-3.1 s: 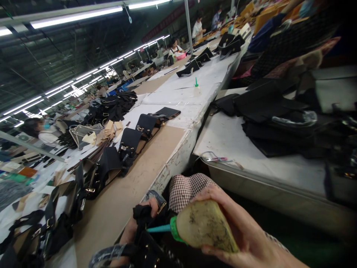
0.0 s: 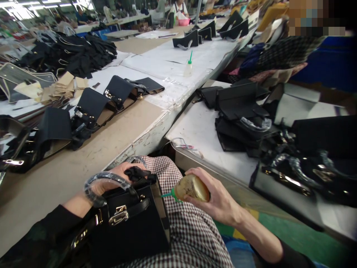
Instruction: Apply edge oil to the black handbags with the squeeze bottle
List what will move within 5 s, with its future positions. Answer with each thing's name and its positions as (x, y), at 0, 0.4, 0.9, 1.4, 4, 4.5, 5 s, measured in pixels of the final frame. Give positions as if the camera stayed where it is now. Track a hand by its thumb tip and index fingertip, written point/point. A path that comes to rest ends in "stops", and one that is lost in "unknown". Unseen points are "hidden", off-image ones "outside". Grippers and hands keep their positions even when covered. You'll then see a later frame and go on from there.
squeeze bottle with green nozzle: (191, 189) (192, 205) (190, 192) (197, 193) (193, 192) (182, 185) (183, 193)
black handbag with gold clasp: (128, 223) (128, 227) (128, 228) (123, 226) hidden hidden (124, 215)
black wiping cloth: (138, 175) (136, 174) (138, 177) (126, 176) hidden hidden (135, 257)
left hand: (141, 183)/(146, 180) (140, 186)/(147, 180) (140, 189)/(146, 183) (131, 185)/(135, 182) unknown
right hand: (184, 196)/(186, 177) (184, 213)/(185, 194) (185, 199)/(189, 177) (195, 194)/(197, 179) (190, 194)/(192, 180) (179, 184)/(181, 177) (180, 190)/(182, 189)

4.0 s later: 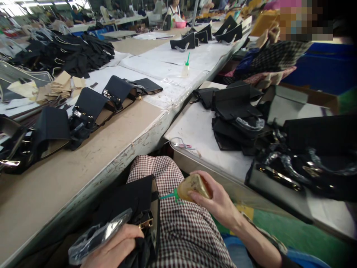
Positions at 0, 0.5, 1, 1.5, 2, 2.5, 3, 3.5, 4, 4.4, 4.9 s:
squeeze bottle with green nozzle: (192, 188) (182, 182) (183, 190) (190, 209) (187, 192) (190, 196) (194, 212) (198, 204) (194, 200) (189, 193) (196, 191)
right hand: (190, 191)/(191, 177) (179, 182)/(181, 175) (180, 187)/(182, 186) (188, 203)/(185, 201) (184, 190)/(185, 183) (186, 196)/(186, 186) (194, 208)/(189, 204) (198, 201)/(194, 192) (190, 201)/(189, 190) (185, 193)/(187, 181) (194, 189)/(194, 182)

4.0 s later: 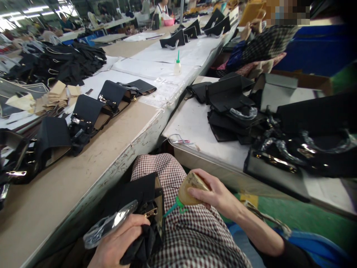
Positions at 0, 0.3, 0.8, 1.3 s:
squeeze bottle with green nozzle: (192, 189) (188, 184) (194, 181) (215, 196)
right hand: (189, 190)/(188, 181) (184, 184)/(186, 174) (192, 179)/(192, 173) (220, 180)/(204, 191)

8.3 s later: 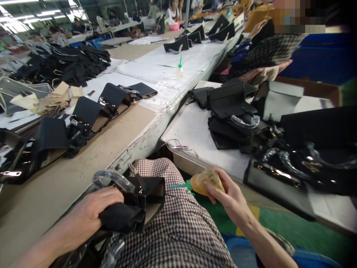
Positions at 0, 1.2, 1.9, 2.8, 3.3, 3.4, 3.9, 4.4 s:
squeeze bottle with green nozzle: (205, 182) (189, 193) (191, 218) (192, 204) (197, 239) (196, 230) (191, 209) (200, 193)
black handbag with gold clasp: (137, 201) (137, 211) (135, 212) (133, 210) (134, 211) (134, 210) (135, 210) (136, 200)
black wiping cloth: (121, 217) (131, 250) (129, 249) (124, 247) (125, 247) (125, 248) (125, 244) (126, 224)
left hand: (110, 210)/(118, 217) (115, 242)/(128, 246) (109, 240)/(129, 242) (109, 238)/(124, 243) (112, 236)/(127, 241) (110, 238)/(127, 241) (111, 236)/(129, 237) (118, 217)/(126, 223)
right hand: (205, 183)/(206, 173) (185, 195)/(188, 185) (189, 215)/(188, 208) (188, 205)/(192, 194) (196, 234)/(193, 218) (195, 228)/(193, 213) (187, 209)/(192, 197) (198, 190)/(200, 184)

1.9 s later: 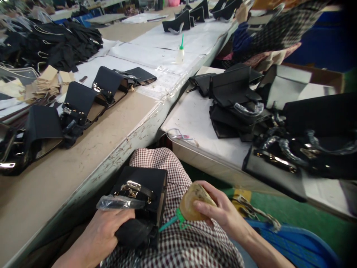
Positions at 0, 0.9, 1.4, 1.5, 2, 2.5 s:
squeeze bottle with green nozzle: (195, 203) (195, 191) (202, 223) (200, 214) (194, 195) (203, 180)
black handbag with gold clasp: (138, 199) (136, 198) (138, 198) (137, 198) (138, 197) (139, 188)
black wiping cloth: (134, 233) (129, 232) (131, 232) (130, 233) (130, 229) (130, 211)
left hand: (114, 226)/(134, 227) (113, 224)/(129, 228) (116, 222)/(132, 226) (115, 224)/(132, 226) (116, 222)/(133, 223) (122, 204)/(130, 210)
right hand: (194, 201)/(191, 194) (191, 192)/(195, 181) (201, 218)/(196, 203) (199, 212)/(196, 199) (191, 196)/(194, 184) (202, 177)/(203, 171)

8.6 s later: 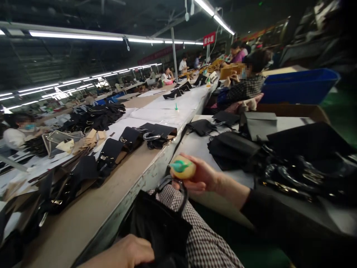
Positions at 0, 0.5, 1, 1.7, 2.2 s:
squeeze bottle with green nozzle: (183, 168) (194, 186) (190, 203) (185, 206) (192, 204)
black handbag with wrapped handle: (153, 227) (146, 228) (149, 223) (153, 216) (153, 214)
left hand: outside (139, 251)/(141, 230) unknown
right hand: (180, 156)/(175, 178) (193, 177)/(184, 187) (189, 191)/(179, 200) (186, 189)/(180, 196) (193, 189)/(188, 193)

